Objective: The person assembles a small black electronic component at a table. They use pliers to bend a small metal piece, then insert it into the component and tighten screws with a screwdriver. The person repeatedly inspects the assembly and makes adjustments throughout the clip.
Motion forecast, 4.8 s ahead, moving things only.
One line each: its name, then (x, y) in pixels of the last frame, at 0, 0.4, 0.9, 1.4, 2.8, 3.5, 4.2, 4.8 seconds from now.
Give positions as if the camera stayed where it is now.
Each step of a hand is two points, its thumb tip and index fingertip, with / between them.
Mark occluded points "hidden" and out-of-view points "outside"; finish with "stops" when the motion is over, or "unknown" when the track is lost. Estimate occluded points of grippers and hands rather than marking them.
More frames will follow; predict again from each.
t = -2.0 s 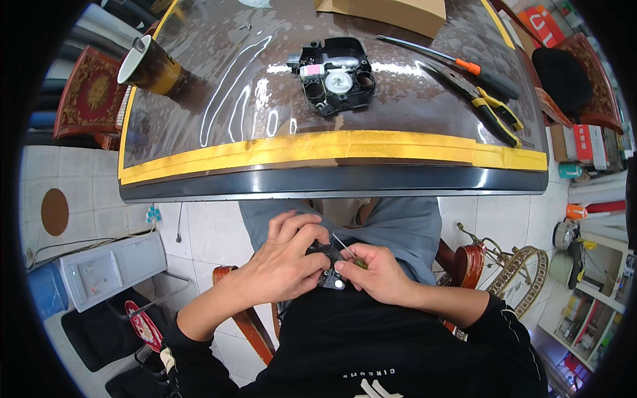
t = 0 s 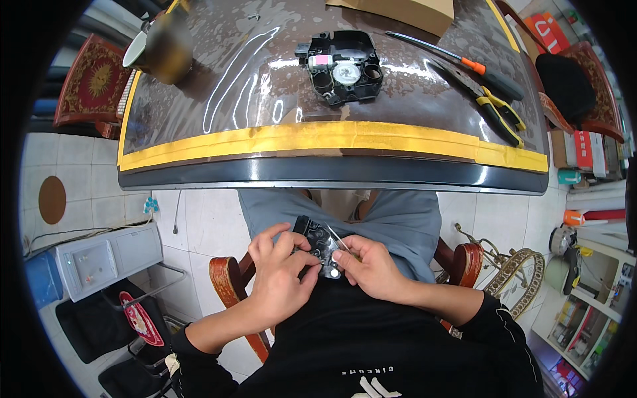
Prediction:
black plastic latch mechanism with metal levers: (320, 246) (318, 245) (319, 255) (315, 257) (323, 229) (320, 235) (309, 240) (309, 239)
small green-handled screwdriver: (348, 250) (350, 251) (352, 267) (349, 270) (359, 238) (360, 251) (351, 251) (351, 253)
right hand: (333, 255)/(333, 256) (332, 259)/(334, 249) (335, 269)/(338, 252) (334, 269)/(340, 251) (347, 245)/(343, 237) (343, 253)/(344, 242) (335, 258)/(339, 247) (336, 258)/(340, 247)

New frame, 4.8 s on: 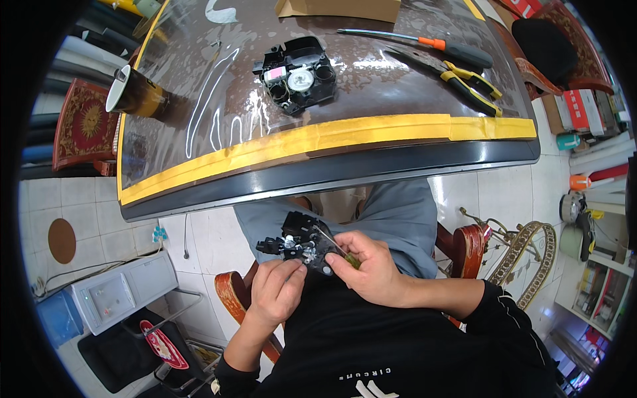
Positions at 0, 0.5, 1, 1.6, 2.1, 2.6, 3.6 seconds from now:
black plastic latch mechanism with metal levers: (300, 244) (298, 247) (302, 242) (318, 234) (338, 232) (387, 221) (395, 217)
small green-handled screwdriver: (342, 252) (339, 258) (342, 249) (357, 242) (372, 240) (405, 239) (407, 224)
left hand: (299, 270)/(303, 267) (302, 275)/(305, 270) (307, 264)/(306, 266) (319, 256)/(310, 264) (335, 252)/(323, 255) (373, 237)/(369, 231) (378, 226)/(378, 216)
right hand: (328, 259)/(330, 248) (325, 262)/(329, 248) (328, 257)/(330, 247) (341, 250)/(342, 242) (359, 250)/(360, 242) (392, 244)/(392, 249) (411, 228)/(412, 227)

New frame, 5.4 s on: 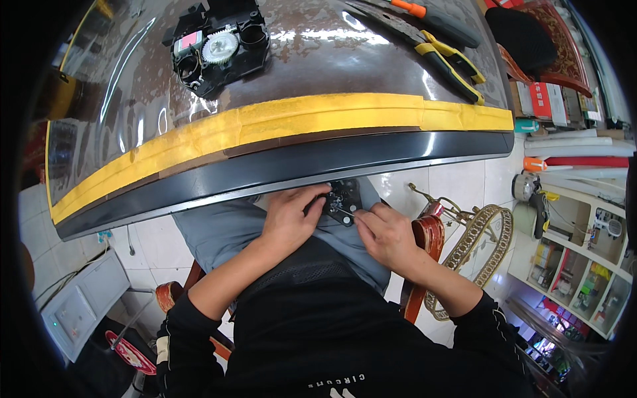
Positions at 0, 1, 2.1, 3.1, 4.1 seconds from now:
small green-handled screwdriver: (350, 214) (376, 202) (361, 207) (354, 205) (356, 208)
left hand: (324, 203)/(327, 193) (333, 216)/(330, 212) (329, 217)/(327, 213) (322, 218)/(323, 214) (315, 224)/(320, 214)
right hand: (361, 221)/(358, 214) (376, 212)/(378, 207) (348, 206)/(350, 203) (340, 210)/(341, 207) (342, 211)/(343, 207)

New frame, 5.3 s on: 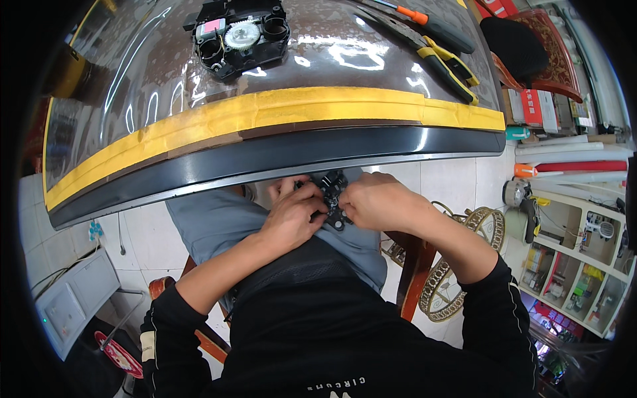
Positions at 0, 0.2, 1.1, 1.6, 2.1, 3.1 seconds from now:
right hand: (353, 208)/(351, 209) (351, 209)/(351, 209) (353, 210)/(354, 210) (353, 210)/(355, 208) (352, 214)/(354, 213) (357, 223)/(350, 210)

